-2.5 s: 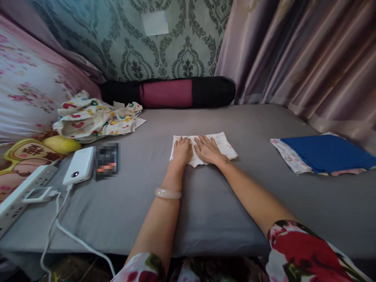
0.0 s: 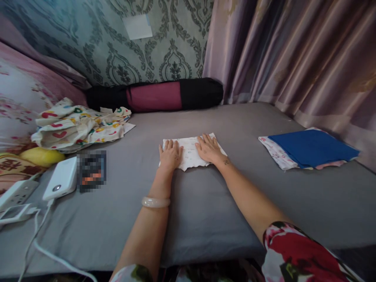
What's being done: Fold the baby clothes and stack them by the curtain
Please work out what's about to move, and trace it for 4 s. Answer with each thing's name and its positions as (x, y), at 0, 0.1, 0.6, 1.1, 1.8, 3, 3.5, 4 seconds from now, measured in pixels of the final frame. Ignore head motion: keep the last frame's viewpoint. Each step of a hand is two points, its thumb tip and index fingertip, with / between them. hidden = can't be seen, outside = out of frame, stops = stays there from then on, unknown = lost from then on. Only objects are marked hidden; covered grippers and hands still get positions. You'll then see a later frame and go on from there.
folded white baby garment with faint print: (192, 152) (192, 152) (192, 152) (193, 154) (196, 155) (356, 141) (347, 145) (339, 148)
left hand: (181, 147)/(178, 142) (184, 147)/(181, 140) (185, 149)/(186, 144) (166, 149)/(161, 154) (168, 148)/(162, 150) (291, 135)/(291, 136) (290, 144)/(290, 146) (296, 154)/(292, 157)
right hand: (197, 143)/(198, 137) (192, 146)/(192, 139) (192, 146)/(190, 139) (214, 141)/(218, 142) (211, 143)/(216, 146) unknown

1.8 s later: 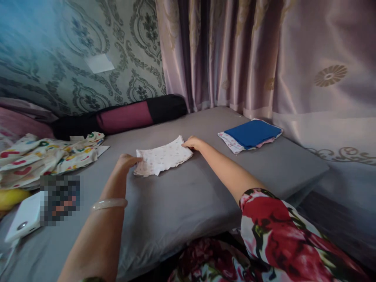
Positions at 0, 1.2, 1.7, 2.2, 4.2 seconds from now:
folded white baby garment with faint print: (163, 157) (249, 125) (253, 130) (248, 134) (248, 130)
left hand: (142, 159)/(136, 162) (230, 126)/(230, 127) (235, 133)/(236, 135) (240, 139)/(237, 143) (151, 153)/(152, 154)

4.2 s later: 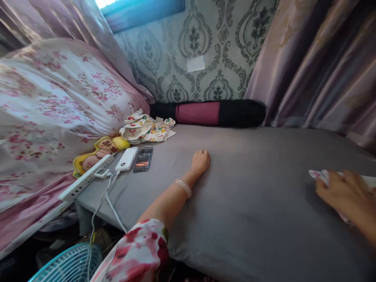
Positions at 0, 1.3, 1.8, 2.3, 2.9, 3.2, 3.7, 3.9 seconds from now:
baby shirt with colorful letter print: (146, 128) (146, 128) (158, 127) (174, 125) (216, 156) (230, 183) (235, 182) (242, 187)
right hand: (316, 176)/(321, 165) (219, 166)/(223, 160) (219, 166)/(223, 160) (220, 166)/(222, 161) (254, 140)/(244, 140) (270, 149)/(254, 140) (270, 144)/(255, 139) (261, 143)/(254, 141)

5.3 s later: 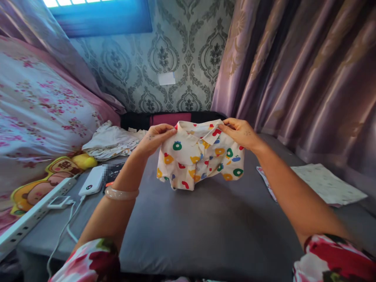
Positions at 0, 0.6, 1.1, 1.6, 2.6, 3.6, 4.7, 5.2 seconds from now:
baby shirt with colorful letter print: (199, 155) (219, 113) (214, 111) (209, 121) (194, 177) (195, 193) (195, 173) (195, 172)
left hand: (178, 132)/(177, 134) (179, 78)/(179, 83) (188, 95)/(187, 99) (180, 90)/(182, 94) (165, 98)/(167, 101) (184, 151)/(183, 153) (180, 144)/(176, 147) (164, 147)/(161, 149)
right hand: (218, 127)/(217, 129) (240, 83)/(238, 89) (231, 92)/(229, 95) (232, 88)/(229, 92) (228, 100)/(227, 103) (205, 152)/(205, 155) (212, 141)/(214, 147) (225, 151)/(228, 150)

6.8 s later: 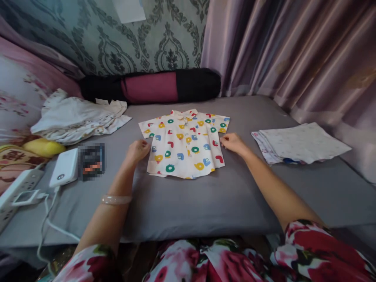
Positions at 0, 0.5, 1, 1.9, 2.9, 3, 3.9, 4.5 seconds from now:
left hand: (151, 144)/(149, 145) (153, 161)/(151, 165) (150, 160)/(148, 163) (178, 146)/(177, 140) unknown
right hand: (220, 139)/(220, 143) (217, 157)/(222, 161) (220, 157)/(224, 162) (197, 139)/(199, 131) (225, 149)/(228, 154) (225, 152)/(229, 157) (228, 162)/(230, 162) (216, 160)/(214, 162)

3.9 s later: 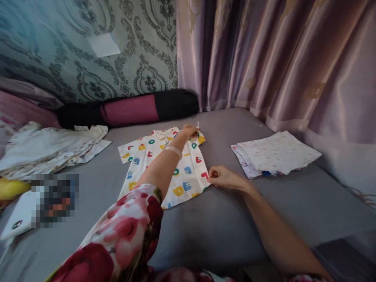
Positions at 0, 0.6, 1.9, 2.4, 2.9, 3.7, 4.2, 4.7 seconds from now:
right hand: (208, 181)/(209, 180) (192, 182)/(192, 183) (180, 138)/(181, 133) (182, 137)/(181, 131) (182, 141)/(181, 133) (183, 133)/(181, 132) (172, 138)/(177, 132) (171, 139)/(177, 132)

